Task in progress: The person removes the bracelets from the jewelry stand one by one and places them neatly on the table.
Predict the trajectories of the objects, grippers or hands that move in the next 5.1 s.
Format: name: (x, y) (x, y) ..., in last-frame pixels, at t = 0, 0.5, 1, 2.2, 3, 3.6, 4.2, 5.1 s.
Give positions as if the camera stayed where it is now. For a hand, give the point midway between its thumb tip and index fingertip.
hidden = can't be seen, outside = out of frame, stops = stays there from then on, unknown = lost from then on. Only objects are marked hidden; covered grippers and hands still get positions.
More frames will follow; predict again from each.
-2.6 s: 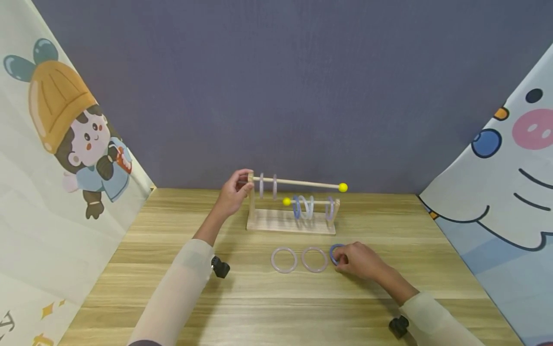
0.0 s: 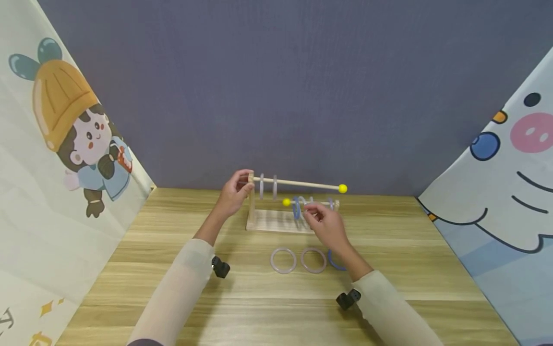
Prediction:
gray-purple bracelet: (275, 186) (275, 186) (275, 186) (275, 187) (284, 188) (294, 187) (302, 188) (318, 188)
right hand: (306, 213) (295, 204) (284, 196) (275, 193) (283, 193) (294, 193) (303, 195) (319, 194)

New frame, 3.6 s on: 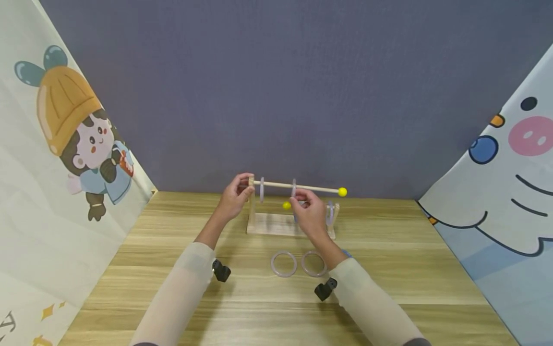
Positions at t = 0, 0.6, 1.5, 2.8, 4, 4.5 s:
gray-purple bracelet: (294, 190) (302, 191) (317, 191) (345, 194) (357, 217) (355, 231)
right hand: (294, 196) (303, 198) (319, 197) (347, 199) (360, 221) (358, 238)

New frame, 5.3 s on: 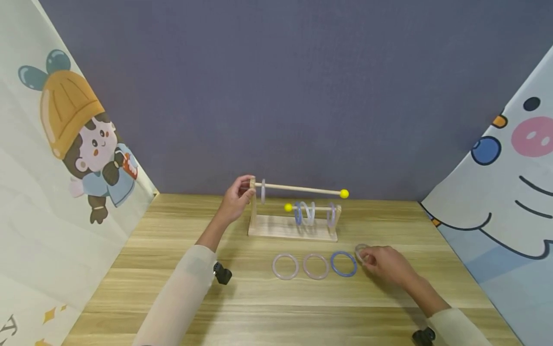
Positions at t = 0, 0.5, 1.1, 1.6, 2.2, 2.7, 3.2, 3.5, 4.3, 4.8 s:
right hand: (367, 265) (369, 271) (369, 273) (369, 272) (368, 264) (365, 243) (350, 229) (340, 222) (311, 209) (290, 202)

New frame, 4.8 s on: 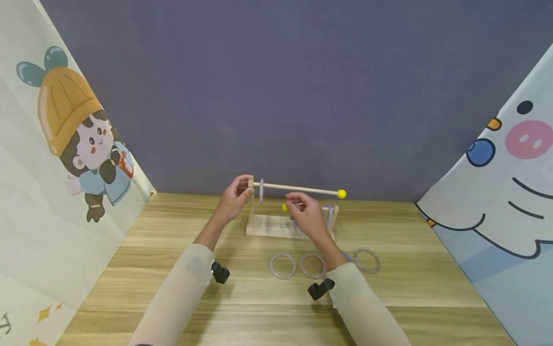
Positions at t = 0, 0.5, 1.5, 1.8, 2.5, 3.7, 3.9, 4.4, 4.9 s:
pale lavender bracelet: (262, 190) (262, 190) (263, 190) (265, 189) (277, 189) (298, 189) (302, 190) (316, 191) (328, 192)
right hand: (288, 202) (273, 197) (262, 195) (264, 194) (276, 194) (299, 195) (303, 196) (317, 197) (330, 197)

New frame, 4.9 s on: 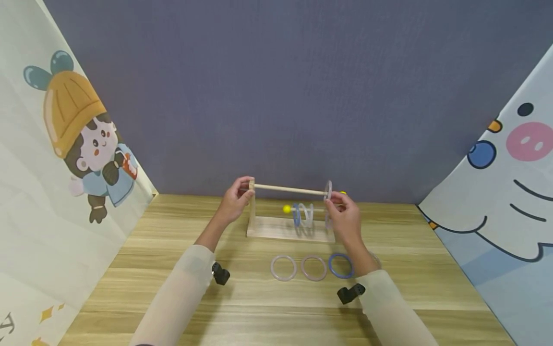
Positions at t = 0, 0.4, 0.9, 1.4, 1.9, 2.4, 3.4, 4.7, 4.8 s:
pale lavender bracelet: (328, 193) (336, 195) (347, 196) (359, 205) (363, 213) (368, 227) (386, 255) (393, 261) (395, 261)
right hand: (330, 199) (338, 201) (348, 202) (360, 211) (366, 219) (371, 233) (390, 260) stops

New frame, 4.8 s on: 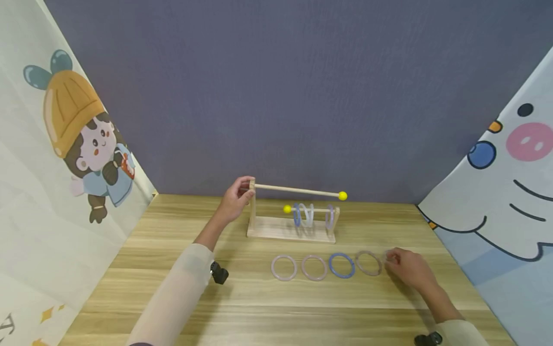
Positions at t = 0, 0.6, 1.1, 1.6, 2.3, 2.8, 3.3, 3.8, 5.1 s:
blue bracelet: (297, 214) (297, 214) (297, 214) (297, 214) (297, 215) (296, 214) (293, 213) (287, 211) (279, 225)
left hand: (256, 185) (255, 188) (255, 197) (256, 202) stops
right hand: (391, 262) (363, 235) (323, 223) (304, 220) (299, 219) (298, 219) (295, 217) (289, 216) (280, 233)

